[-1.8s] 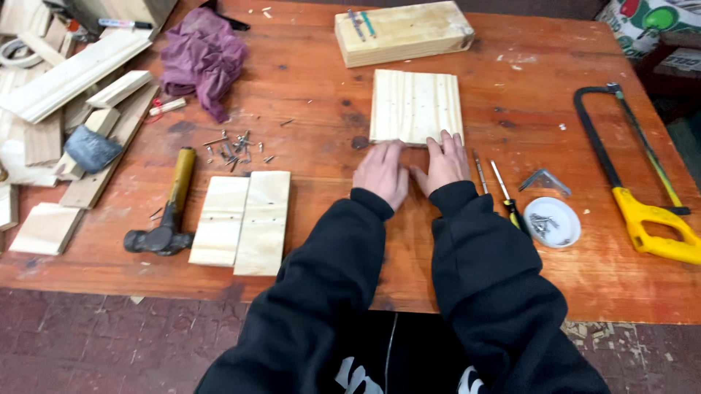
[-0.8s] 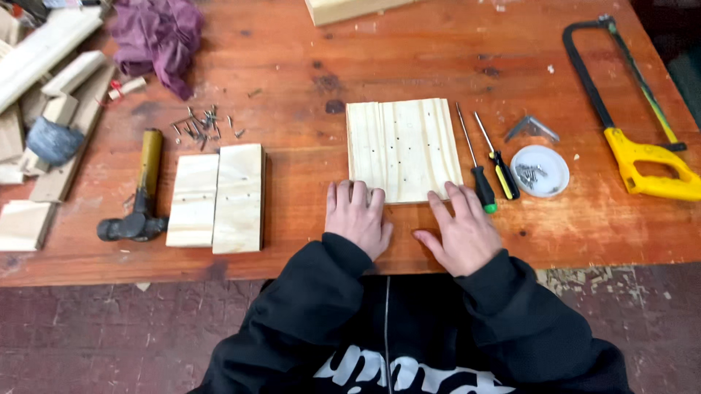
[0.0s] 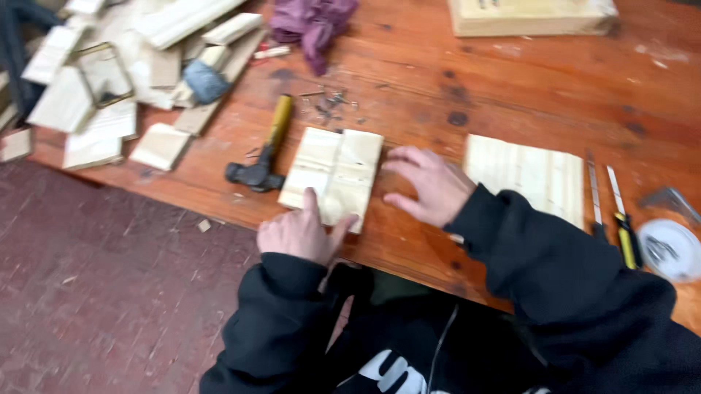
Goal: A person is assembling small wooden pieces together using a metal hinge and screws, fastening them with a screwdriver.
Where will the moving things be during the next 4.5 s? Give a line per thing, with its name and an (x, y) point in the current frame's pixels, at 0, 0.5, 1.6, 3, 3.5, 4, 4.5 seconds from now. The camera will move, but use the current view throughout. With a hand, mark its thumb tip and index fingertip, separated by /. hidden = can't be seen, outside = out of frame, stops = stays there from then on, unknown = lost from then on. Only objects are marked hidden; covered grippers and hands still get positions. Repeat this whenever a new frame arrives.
narrow rectangular pine piece: (353, 180) (356, 182) (513, 205) (544, 207) (534, 207) stops
metal L-shaped bracket: hidden hidden hidden (653, 171) (555, 197) (541, 203) (539, 206)
left hand: (350, 222)/(308, 193) (364, 233)/(325, 198) (516, 238)/(515, 194) (539, 240)/(543, 174) (527, 230)/(523, 194) stops
right hand: (383, 197)/(384, 169) (367, 171)/(378, 128) (529, 160)/(533, 150) (696, 175)/(698, 166) (567, 199)/(570, 178) (553, 211)/(556, 199) (556, 211)/(556, 199)

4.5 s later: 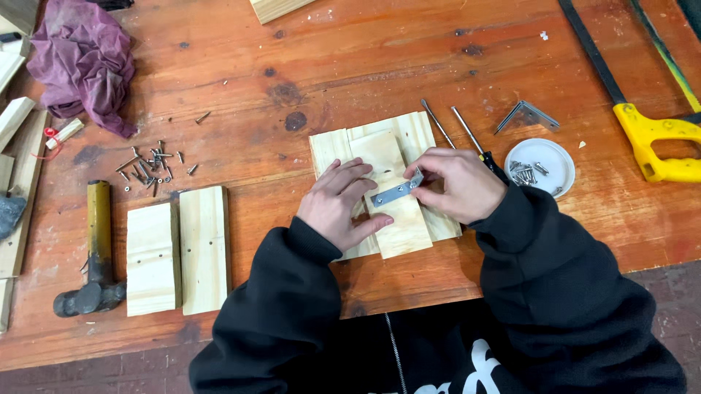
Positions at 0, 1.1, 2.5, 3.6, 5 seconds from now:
metal L-shaped bracket: (396, 192) (397, 190) (407, 192) (403, 189) (412, 189)
left hand: (392, 219)/(374, 189) (393, 219)/(375, 188) (400, 222)/(387, 188) (402, 242)/(395, 200) (407, 242)/(400, 196)
right hand: (413, 191)/(408, 177) (413, 193)/(408, 178) (541, 161)/(541, 161) (413, 186)/(397, 131) (445, 184)/(453, 142)

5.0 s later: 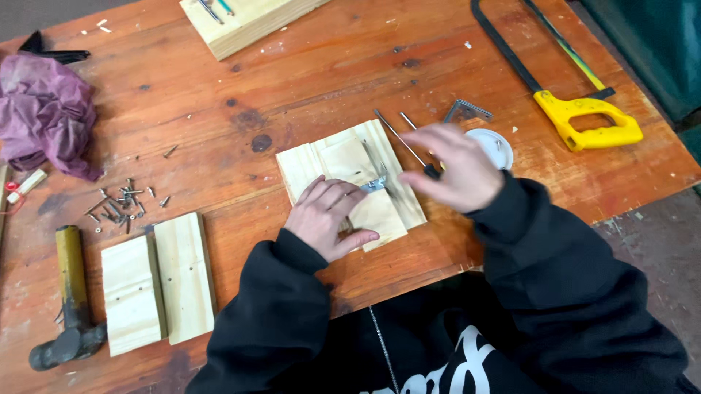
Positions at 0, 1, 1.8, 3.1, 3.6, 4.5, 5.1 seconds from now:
green and black screwdriver: (427, 167) (437, 103) (408, 127) (379, 125) (375, 113) (391, 103) (384, 118)
left hand: (377, 235)/(365, 195) (369, 212)/(370, 190) (377, 222)/(373, 190) (356, 204)/(360, 193) stops
right hand: (401, 176)/(400, 138) (468, 80)/(522, 20) (401, 103)/(424, 50) (386, 95)/(381, 60) (352, 112)/(376, 70) (368, 100)/(404, 53) (385, 100)/(393, 50)

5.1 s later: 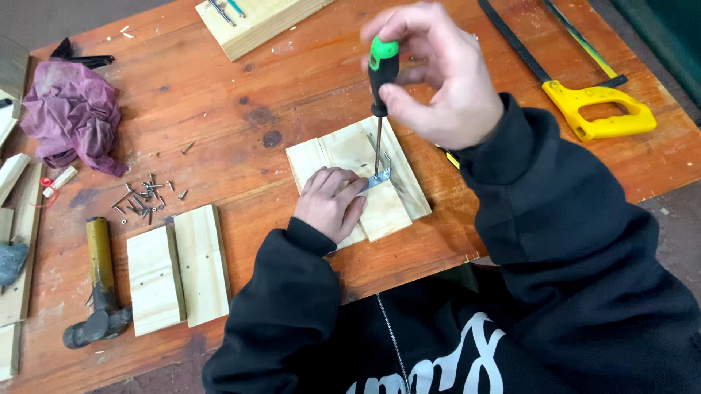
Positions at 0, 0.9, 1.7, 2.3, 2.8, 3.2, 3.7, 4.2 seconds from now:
green and black screwdriver: (380, 108) (376, 116) (371, 112) (378, 114) (386, 116) (371, 129) (369, 118) (367, 121)
right hand: (382, 91)/(387, 43) (378, 102)/(377, 50) (358, 90)/(374, 47) (375, 92)/(378, 48) (379, 93)/(397, 50) (367, 118)/(371, 65) (365, 103)/(370, 53) (360, 100)/(355, 58)

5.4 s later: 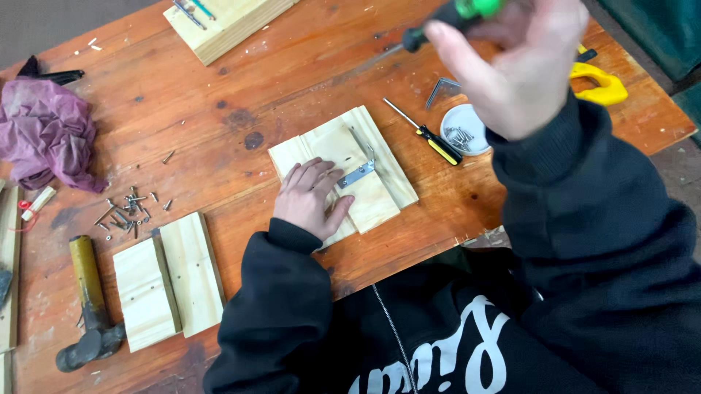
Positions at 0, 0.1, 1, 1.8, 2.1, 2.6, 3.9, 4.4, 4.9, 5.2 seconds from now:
metal L-shaped bracket: (357, 174) (357, 174) (357, 174) (357, 174) (351, 179) (378, 151) (378, 148) (366, 167) stops
green and black screwdriver: (414, 38) (437, 68) (391, 136) (391, 136) (391, 136) (391, 136) (391, 136) (409, 164) (429, 131) (406, 83)
small silver screw: hidden hidden hidden (439, 136) (352, 174) stops
right hand: (430, 18)/outside (453, 69)/(489, 52) (467, 138)/(472, 137) (438, 143)/(440, 136) (359, 174)/(354, 175) (352, 174)/(350, 176) (348, 179)/(352, 176) (426, 196)/(431, 175) (458, 135)/(473, 110) (466, 73)/(516, 16)

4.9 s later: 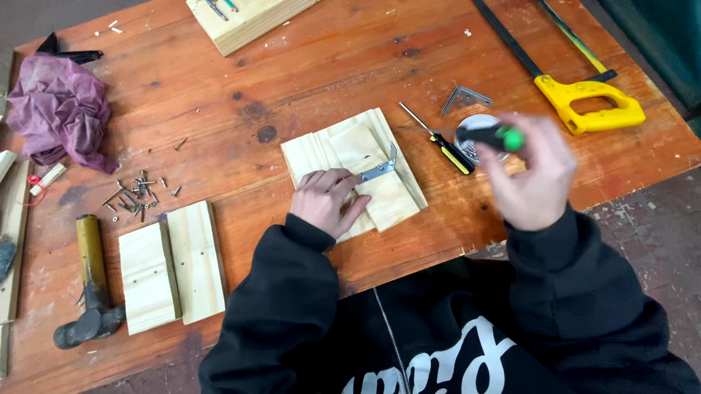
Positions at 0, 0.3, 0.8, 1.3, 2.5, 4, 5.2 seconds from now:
green and black screwdriver: (466, 135) (456, 84) (395, 86) (378, 89) (352, 105) (361, 92) (347, 95)
right hand: (481, 143)/(499, 119) (502, 81)/(562, 27) (428, 78)/(445, 16) (395, 80)/(404, 20) (356, 108)/(371, 62) (343, 97)/(364, 52) (330, 88)/(347, 44)

